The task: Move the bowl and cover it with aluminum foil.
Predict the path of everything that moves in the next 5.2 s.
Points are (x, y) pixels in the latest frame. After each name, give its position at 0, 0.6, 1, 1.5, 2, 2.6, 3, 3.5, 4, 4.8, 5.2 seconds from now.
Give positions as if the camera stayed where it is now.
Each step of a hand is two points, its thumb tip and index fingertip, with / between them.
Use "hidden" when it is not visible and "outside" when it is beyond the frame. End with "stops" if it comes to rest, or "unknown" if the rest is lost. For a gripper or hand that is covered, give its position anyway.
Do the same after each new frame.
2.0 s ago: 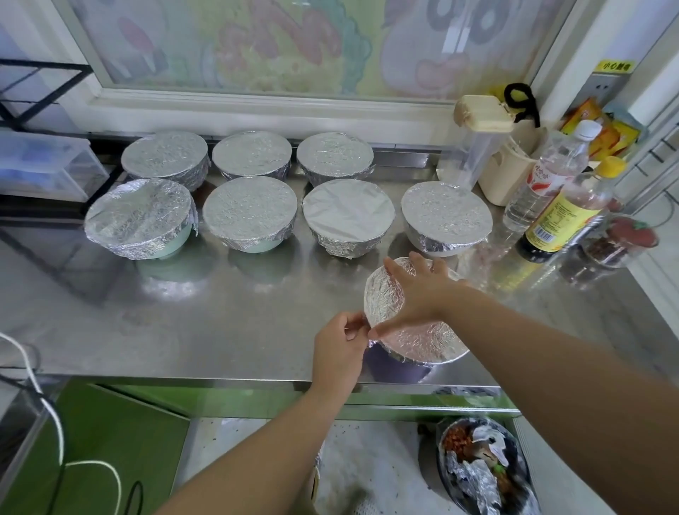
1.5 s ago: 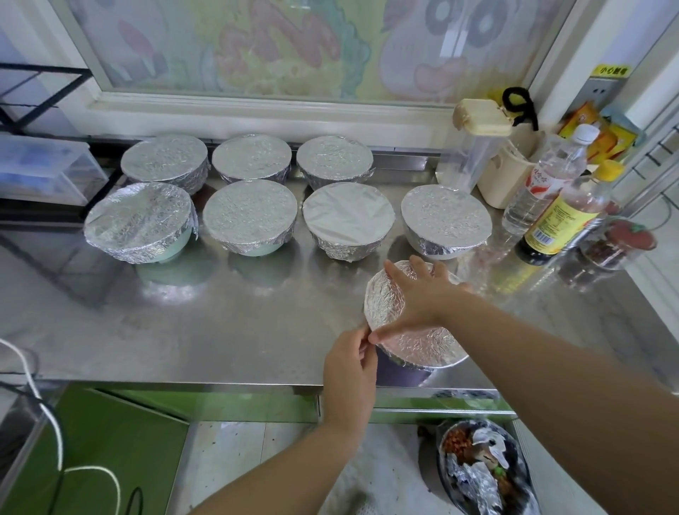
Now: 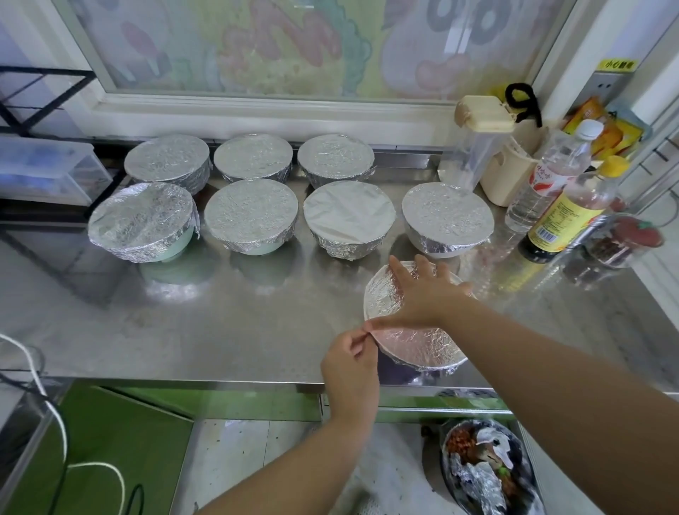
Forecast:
left hand: (368, 337)/(374, 332) (359, 340)/(362, 311) (374, 355)/(372, 343) (367, 340)/(373, 336) (376, 338)/(377, 305) (375, 343)/(377, 337) (387, 374)/(392, 349) (414, 375)/(394, 364) (397, 374)/(391, 376) (381, 340)/(393, 331) (358, 303)/(385, 310)
right hand: (364, 330)/(391, 258) (363, 326)/(390, 251) (385, 366)/(380, 265) (375, 357)/(388, 262) (367, 324)/(413, 258) stops

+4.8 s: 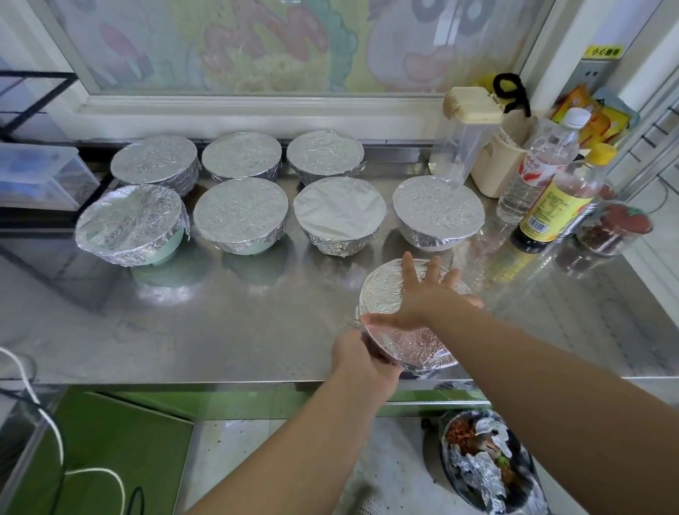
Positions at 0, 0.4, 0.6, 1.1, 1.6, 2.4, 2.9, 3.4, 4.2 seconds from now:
left hand: (375, 335)/(387, 326) (351, 299)/(379, 305) (350, 305)/(383, 298) (353, 294)/(392, 296) (365, 279)/(368, 264) (335, 326)/(345, 325) (360, 343)/(366, 345) (359, 319)/(361, 317) (363, 315)/(359, 291)
right hand: (360, 323)/(408, 257) (361, 324)/(409, 256) (361, 322)/(408, 256) (371, 298)/(419, 252) (430, 259)/(418, 257) (373, 335)/(376, 259) (364, 332)/(381, 257) (357, 317)/(395, 250) (358, 305)/(411, 251)

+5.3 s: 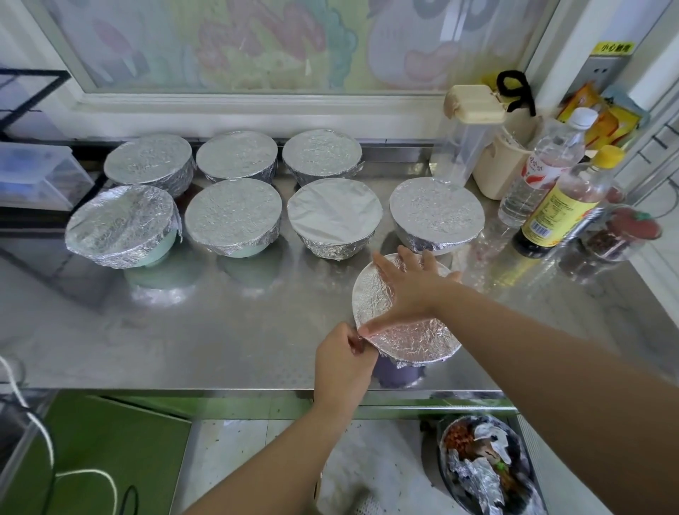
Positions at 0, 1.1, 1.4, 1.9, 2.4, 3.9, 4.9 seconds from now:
left hand: (368, 348)/(361, 355) (391, 383)/(383, 323) (388, 373)/(388, 344) (360, 307)/(390, 298) (337, 279)/(359, 276) (395, 374)/(381, 355) (391, 363)/(393, 362)
right hand: (362, 339)/(374, 253) (360, 331)/(380, 252) (360, 330)/(383, 252) (353, 322)/(390, 251) (379, 305)/(418, 239) (362, 327)/(383, 256) (360, 327)/(386, 257)

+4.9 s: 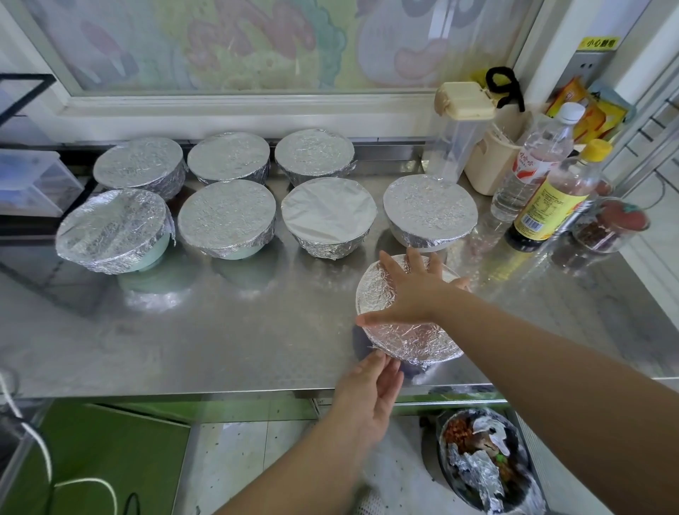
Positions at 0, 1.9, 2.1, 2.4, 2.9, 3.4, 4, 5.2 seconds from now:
right hand: (358, 326)/(382, 254) (356, 327)/(380, 257) (354, 317)/(385, 250) (486, 298)/(513, 284) (483, 300)/(458, 297) (475, 325)/(469, 316) (475, 284)/(476, 284) (483, 309)/(483, 304)

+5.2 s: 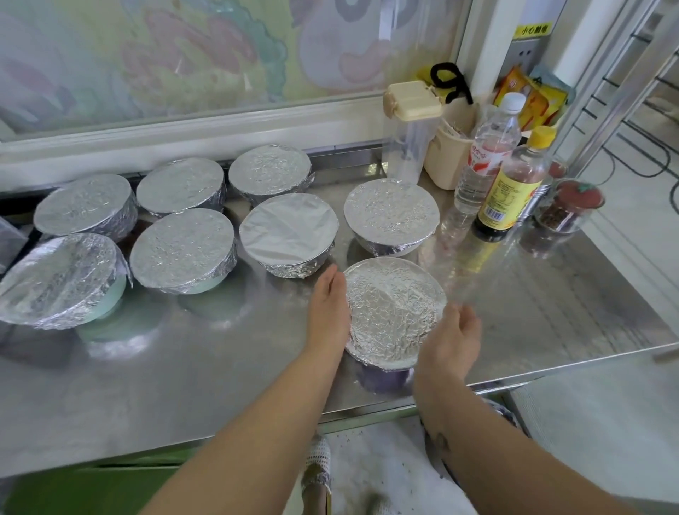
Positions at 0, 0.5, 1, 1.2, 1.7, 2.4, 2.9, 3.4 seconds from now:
foil-covered purple bowl: (390, 315) (388, 315) (389, 316) (389, 315) (386, 315) (393, 316) (367, 137) (341, 128)
left hand: (336, 275)/(337, 262) (326, 299)/(325, 296) (334, 286)/(350, 286) (334, 280)/(327, 272) (372, 368)/(347, 289) (349, 308)/(363, 297) (323, 160)/(301, 126) (309, 143)/(320, 133)
right hand: (454, 311)/(455, 303) (446, 288)/(429, 291) (447, 308)/(426, 300) (452, 297)/(446, 287) (433, 280)/(430, 284) (425, 302)/(434, 312) (404, 98)/(425, 89) (363, 110)/(386, 92)

